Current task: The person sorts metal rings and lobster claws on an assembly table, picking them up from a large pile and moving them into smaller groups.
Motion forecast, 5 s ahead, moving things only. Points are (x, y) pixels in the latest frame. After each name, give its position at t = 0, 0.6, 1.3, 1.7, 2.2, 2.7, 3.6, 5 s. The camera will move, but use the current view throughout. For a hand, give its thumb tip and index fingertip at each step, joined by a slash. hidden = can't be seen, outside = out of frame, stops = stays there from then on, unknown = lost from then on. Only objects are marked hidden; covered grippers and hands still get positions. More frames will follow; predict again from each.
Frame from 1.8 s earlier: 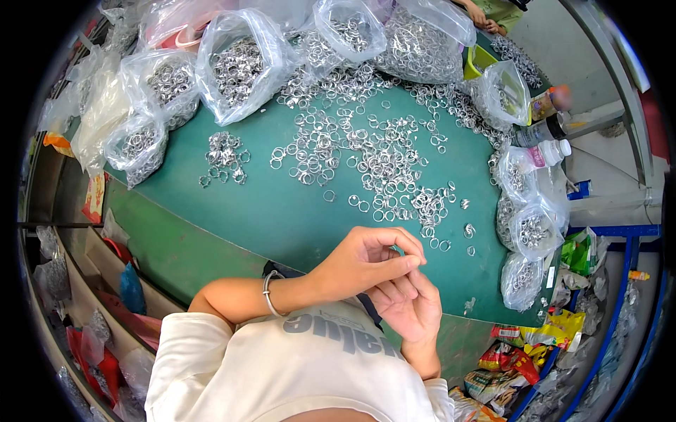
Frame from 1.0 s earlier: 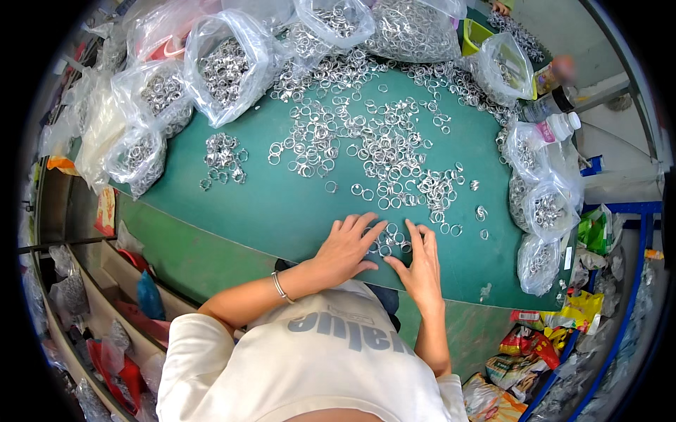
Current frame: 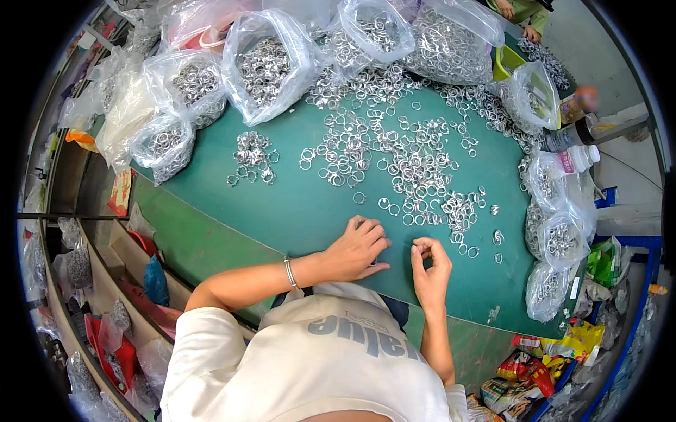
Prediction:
handful of silver rings: hidden hidden hidden hidden (331, 225) (365, 255) (376, 258) (390, 249)
large cluster of silver rings: (435, 194) (425, 186) (441, 208) (444, 214) (443, 215) (441, 215) (439, 218) (445, 218)
left hand: (383, 262)/(390, 245) (362, 254)/(360, 247) (350, 244)/(344, 231) (344, 244)/(341, 234) (344, 196)/(352, 206) (376, 231)/(386, 240) (393, 240)/(401, 242) (412, 235)/(418, 229)
right hand: (413, 248)/(417, 243) (398, 201)/(414, 176) (427, 224)/(427, 214) (469, 223)/(475, 211) (456, 236)/(463, 226) (466, 231)/(471, 227) (432, 227)/(443, 211) (458, 212)/(453, 210)

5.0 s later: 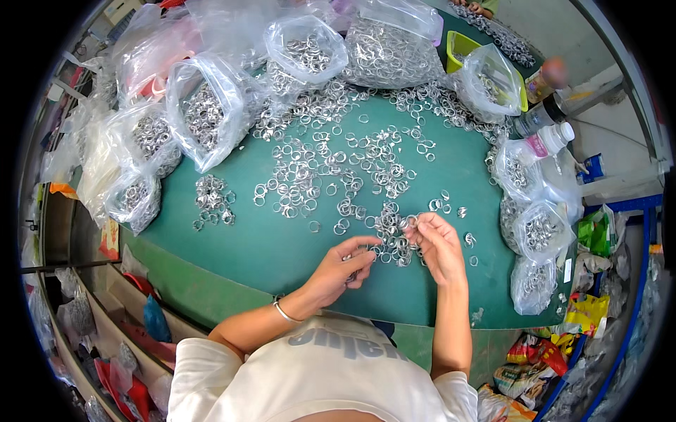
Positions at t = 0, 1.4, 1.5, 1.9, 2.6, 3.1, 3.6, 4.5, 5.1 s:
handful of silver rings: (352, 272) (364, 271) (365, 259) (359, 238) (345, 238) (335, 239) (338, 239) (369, 234) hidden
left hand: (373, 255)/(379, 247) (388, 263)/(394, 253) (391, 263)/(395, 253) (384, 240)/(386, 240) (359, 241)/(364, 226) (355, 239)/(359, 229) (335, 206)/(351, 214) (372, 202)/(388, 216) (491, 57)/(493, 56)
right hand: (418, 224)/(413, 223) (410, 260)/(410, 253) (411, 262)/(410, 255) (405, 262)/(408, 260) (465, 207)/(467, 196) (461, 41)/(458, 33) (424, 246)/(426, 260) (400, 257)/(395, 249) (422, 271)/(421, 271)

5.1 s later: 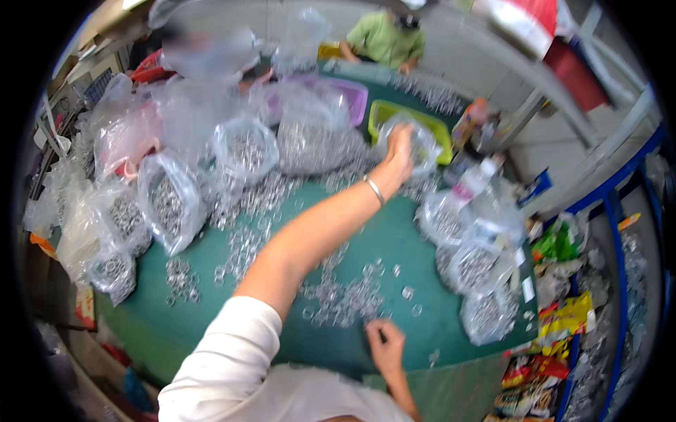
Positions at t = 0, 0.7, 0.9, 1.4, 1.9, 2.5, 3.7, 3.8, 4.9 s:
large cluster of silver rings: (343, 301) (358, 299) (358, 306) (358, 306) (358, 306) (345, 299) (328, 315) stops
left hand: (407, 128)/(411, 125) (335, 329)/(349, 318) (364, 285)/(370, 274) (364, 274)/(370, 265) (379, 285)/(384, 276) (367, 335)/(385, 321) (367, 289)/(371, 283) (369, 287)/(373, 281) (330, 300)/(341, 292)
right hand: (370, 328)/(370, 328) (390, 314)/(396, 303) (388, 281)/(394, 272) (424, 297)/(429, 291) (420, 285)/(423, 281) (410, 318)/(419, 304) (402, 300)/(402, 295) (403, 302)/(402, 297) (392, 316)/(393, 308)

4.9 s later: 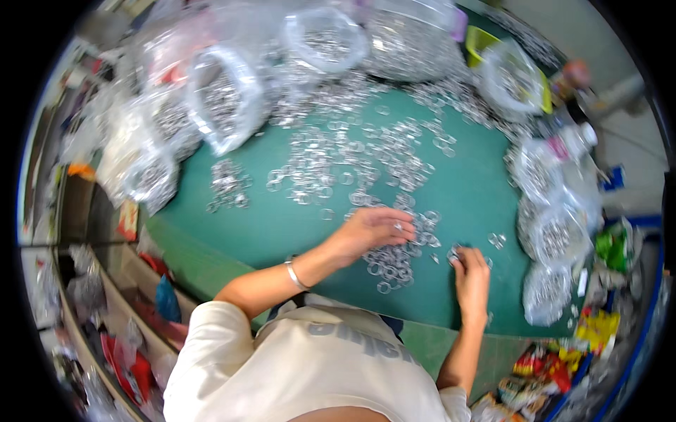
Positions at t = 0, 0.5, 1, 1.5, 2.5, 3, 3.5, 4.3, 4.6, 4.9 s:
small pile of silver rings: (229, 184) (229, 184) (229, 184) (229, 184) (229, 184) (229, 184) (232, 184) (243, 182) (247, 180) (238, 182)
silver ring: hidden hidden (292, 237) (291, 238) (291, 238) (291, 238) (275, 228) (265, 228) stops
left hand: (398, 227)/(411, 220) (336, 230)/(348, 216) (284, 235)/(287, 220) (281, 237)/(290, 225) (291, 240)/(302, 222) (248, 239)/(243, 218) (253, 213)/(223, 175) (260, 203)/(252, 165) (264, 198)/(254, 165) (255, 196)/(245, 166)
right hand: (456, 261)/(460, 251) (456, 260)/(461, 255) (312, 243)/(309, 234) (322, 234)/(320, 229) (312, 236)/(305, 229) (300, 232)/(294, 228) (279, 225)/(274, 215) (249, 163)/(258, 149) (251, 165)/(260, 147) (249, 202)/(240, 157)

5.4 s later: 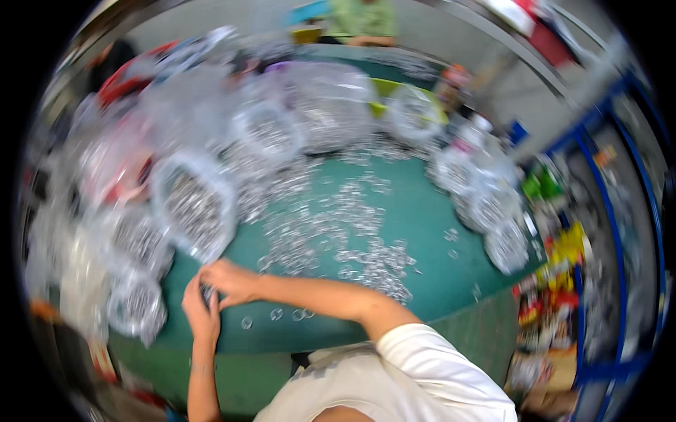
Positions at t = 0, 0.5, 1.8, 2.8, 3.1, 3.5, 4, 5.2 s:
small pile of silver rings: (209, 293) (203, 297) (201, 199) hidden hidden hidden hidden hidden
large cluster of silver rings: (380, 269) (380, 269) (380, 269) (380, 269) (382, 287) (386, 277) (391, 253) (391, 253)
silver ring: (247, 322) (247, 322) (247, 322) (247, 322) (247, 322) (247, 322) (247, 322) (225, 309)
silver ring: (277, 314) (277, 314) (277, 314) (277, 314) (277, 314) (270, 313) (262, 312) (250, 320)
silver ring: (308, 313) (308, 313) (308, 313) (308, 313) (308, 313) (298, 315) (287, 316) (280, 317)
thin dull metal ring: (326, 281) (326, 281) (326, 281) (326, 281) (326, 281) (326, 281) (326, 281) (280, 298)
left hand: (216, 297)/(201, 275) (214, 303)/(197, 279) (179, 178)/(178, 167) (201, 221)/(194, 227) (214, 209)/(209, 197) (316, 321)/(315, 305) (290, 323)/(284, 309) (233, 315)/(223, 303)
right hand: (220, 309)/(200, 278) (212, 300)/(200, 283) (192, 179)/(200, 167) (229, 211)/(215, 199) (342, 271)/(333, 253) (379, 314)/(379, 283) (341, 288)/(338, 269) (289, 302)/(281, 291)

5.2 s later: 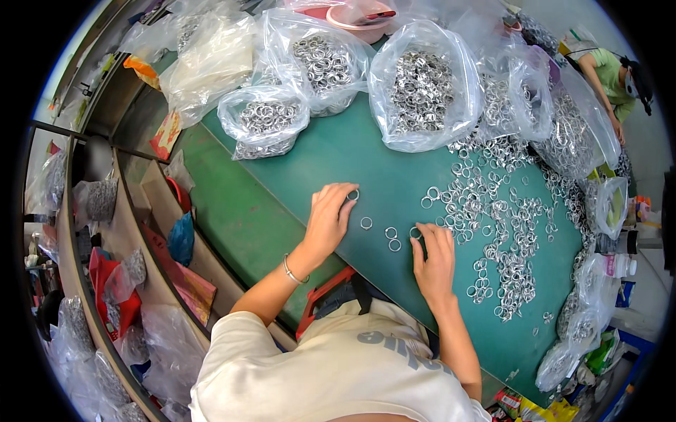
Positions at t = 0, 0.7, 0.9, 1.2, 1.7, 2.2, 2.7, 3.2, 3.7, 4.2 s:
silver ring: (353, 194) (351, 194) (351, 194) (354, 192) (348, 165) (349, 153) (349, 140) stops
silver ring: (365, 223) (365, 223) (365, 223) (365, 223) hidden hidden hidden (354, 209) (356, 217) (356, 220)
silver ring: (391, 232) (391, 232) (392, 223) (381, 178) (361, 171) (366, 147) stops
silver ring: (394, 245) (396, 245) (391, 235) (392, 168) (387, 164) (380, 193) (378, 182) stops
thin dull metal ring: (415, 232) hidden hidden hidden hidden hidden hidden hidden (391, 230) (401, 255)
left hand: (353, 205)/(357, 187) (360, 244)/(365, 227) (350, 239)/(355, 222) (346, 217)/(349, 201) (343, 174)/(346, 166) (362, 155)/(366, 148) (369, 204)/(374, 187) (355, 218)/(364, 195) (357, 227)/(363, 207) (357, 229)/(362, 212)
right hand: (414, 241)/(419, 226) (401, 258)/(402, 243) (389, 244)/(392, 232) (379, 189)/(382, 180) (379, 176)/(380, 166) (385, 201)/(383, 194) (401, 203)/(399, 197) (412, 238)/(413, 223) (393, 242)/(402, 222) (400, 262)/(401, 251)

